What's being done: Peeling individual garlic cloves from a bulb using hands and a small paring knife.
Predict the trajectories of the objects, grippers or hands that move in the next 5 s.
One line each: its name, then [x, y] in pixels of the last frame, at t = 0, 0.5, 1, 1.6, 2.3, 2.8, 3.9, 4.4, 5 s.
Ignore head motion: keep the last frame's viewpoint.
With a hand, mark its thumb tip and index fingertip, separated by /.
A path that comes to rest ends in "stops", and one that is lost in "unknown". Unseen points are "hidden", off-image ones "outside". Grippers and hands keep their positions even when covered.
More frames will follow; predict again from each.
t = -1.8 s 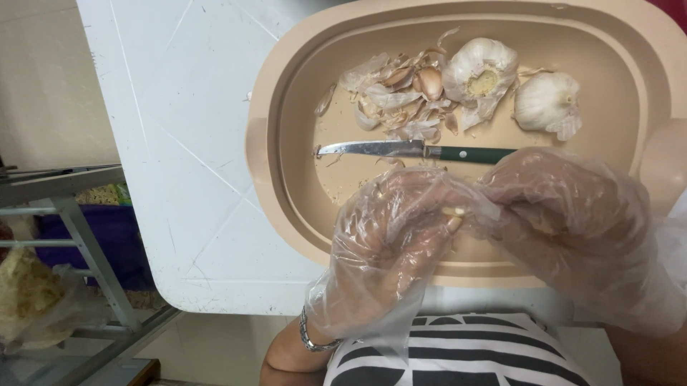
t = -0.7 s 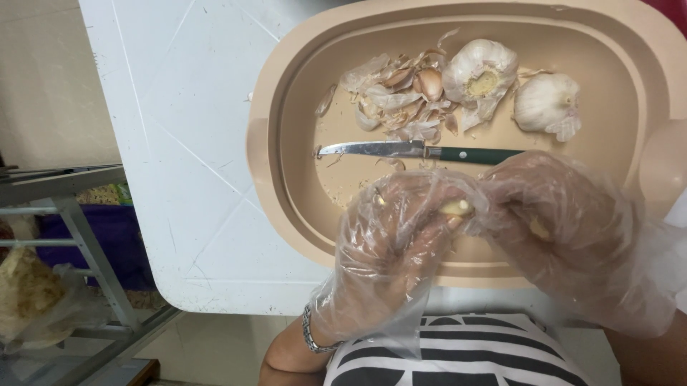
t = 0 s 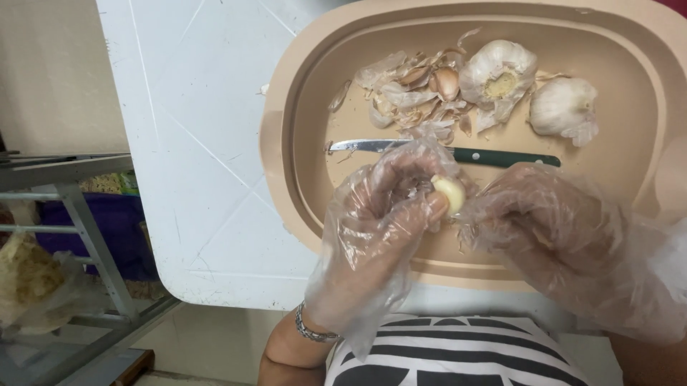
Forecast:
pale garlic clove: [450, 193] [449, 191] [465, 204] [479, 213] [478, 209] [475, 216] [461, 223] [468, 230] [479, 245]
left hand: [443, 203]/[445, 170] [434, 194]/[438, 172] [452, 194]/[461, 204] [464, 206]/[465, 202] [464, 213]/[450, 190] [477, 224]/[457, 197] [440, 228]/[430, 195] [452, 231]/[456, 220] [480, 247]/[475, 236]
right hand: [493, 216]/[476, 214] [485, 213]/[486, 188] [494, 212]/[483, 200] [494, 219]/[501, 203] [498, 219]/[489, 198] [487, 222]/[486, 201] [499, 228]/[496, 196] [487, 224]/[494, 222] [522, 242]/[534, 214]

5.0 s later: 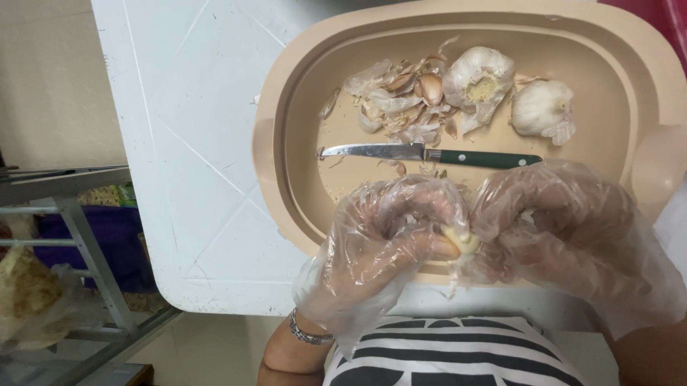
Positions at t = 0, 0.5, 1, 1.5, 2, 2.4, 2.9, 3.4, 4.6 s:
pale garlic clove: [460, 240] [461, 213] [445, 213] [446, 206] [446, 207] [443, 203] [451, 208] [443, 208] [391, 200]
green-handled paring knife: [426, 154] [426, 154] [426, 154] [426, 154] [426, 154] [426, 154] [426, 154] [426, 154] [411, 151]
left hand: [460, 241]/[456, 231] [460, 232]/[457, 204] [432, 212]/[443, 192] [435, 213]/[441, 194] [426, 206]/[446, 185] [440, 212]/[445, 188] [442, 221]/[417, 166] [428, 212]/[437, 186] [381, 205]/[400, 168]
right hand: [503, 237]/[511, 209] [485, 231]/[480, 217] [505, 187]/[502, 186] [476, 206]/[482, 186] [470, 214]/[464, 204] [477, 210]/[479, 194] [470, 208]/[470, 195] [523, 160]/[504, 187] [462, 173]/[461, 148]

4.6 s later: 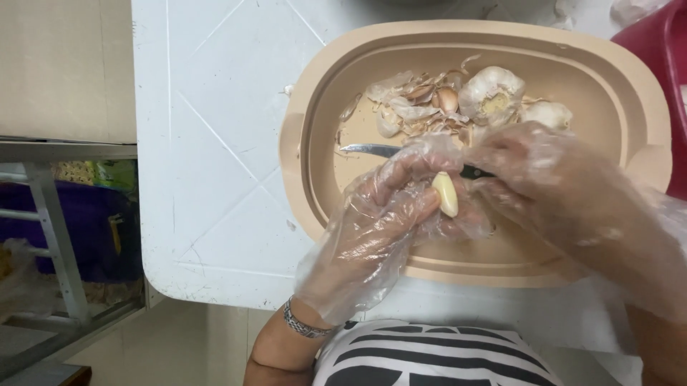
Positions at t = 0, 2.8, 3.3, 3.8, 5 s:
pinkish garlic clove: [447, 100] [447, 100] [447, 100] hidden [532, 167]
green-handled paring knife: [435, 161] [448, 155] [458, 189] [457, 174] [457, 174]
left hand: [439, 196]/[456, 166] [389, 112]/[368, 91] [431, 144]/[409, 132] [457, 98]/[455, 110] [462, 207]/[521, 164]
right hand: [483, 186]/[483, 163] [486, 230]/[496, 232] [518, 229]/[504, 231] [525, 205]/[507, 198] [582, 181]/[565, 204]

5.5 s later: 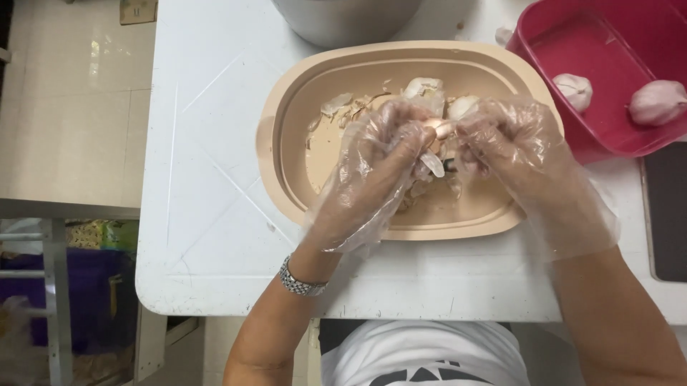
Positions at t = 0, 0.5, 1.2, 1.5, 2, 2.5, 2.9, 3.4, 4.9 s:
pinkish garlic clove: [439, 129] [444, 123] [434, 122] [431, 125] [447, 128] [457, 147] [452, 128] [438, 112] [446, 145]
left hand: [425, 133]/[436, 124] [379, 148]/[415, 120] [408, 138]/[424, 120] [409, 132]/[414, 126] [443, 146]/[423, 99] [441, 135]/[445, 123] [430, 132]/[428, 104] [419, 121]/[423, 102] [404, 176]/[406, 134]
right hand: [459, 121]/[461, 155] [446, 124]/[434, 106] [441, 124]/[436, 108] [457, 142]/[460, 121] [452, 119]/[442, 132] [445, 133]/[435, 129] [449, 129]/[460, 151] [454, 127]/[466, 136] [447, 143]/[456, 124]

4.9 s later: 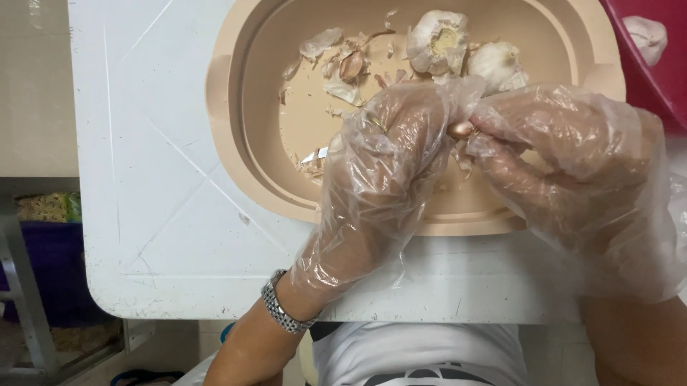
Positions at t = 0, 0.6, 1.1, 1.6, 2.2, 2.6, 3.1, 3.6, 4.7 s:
pinkish garlic clove: [462, 130] [448, 123] [460, 135] [457, 130] [423, 112] [436, 120] [463, 143] [468, 159] [428, 167]
left hand: [405, 169]/[408, 111] [433, 146]/[417, 89] [418, 157]/[434, 138] [434, 157]/[419, 106] [416, 128]/[418, 93] [416, 141]/[403, 85] [433, 170]/[427, 118] [432, 171]/[432, 125] [395, 171]/[403, 134]
right hand: [467, 134]/[483, 109] [481, 121]/[474, 121] [480, 126]/[494, 134] [488, 122]/[499, 128] [517, 116]/[505, 123] [498, 115]/[507, 103] [490, 150]/[481, 114] [482, 164]/[488, 141] [465, 163]/[446, 162]

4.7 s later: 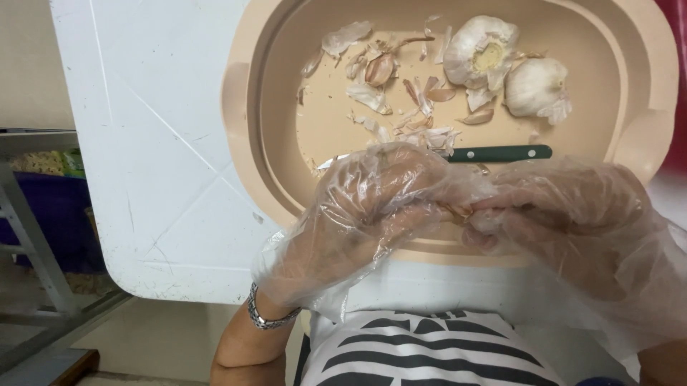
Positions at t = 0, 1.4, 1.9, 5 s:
pinkish garlic clove: [458, 211] [451, 201] [439, 178] [469, 169]
left hand: [425, 216]/[435, 171] [443, 200]/[471, 176] [424, 183]/[450, 156] [415, 168]/[469, 137]
right hand: [496, 211]/[476, 205] [511, 209]/[493, 200] [514, 148]/[512, 165] [491, 197]/[496, 177]

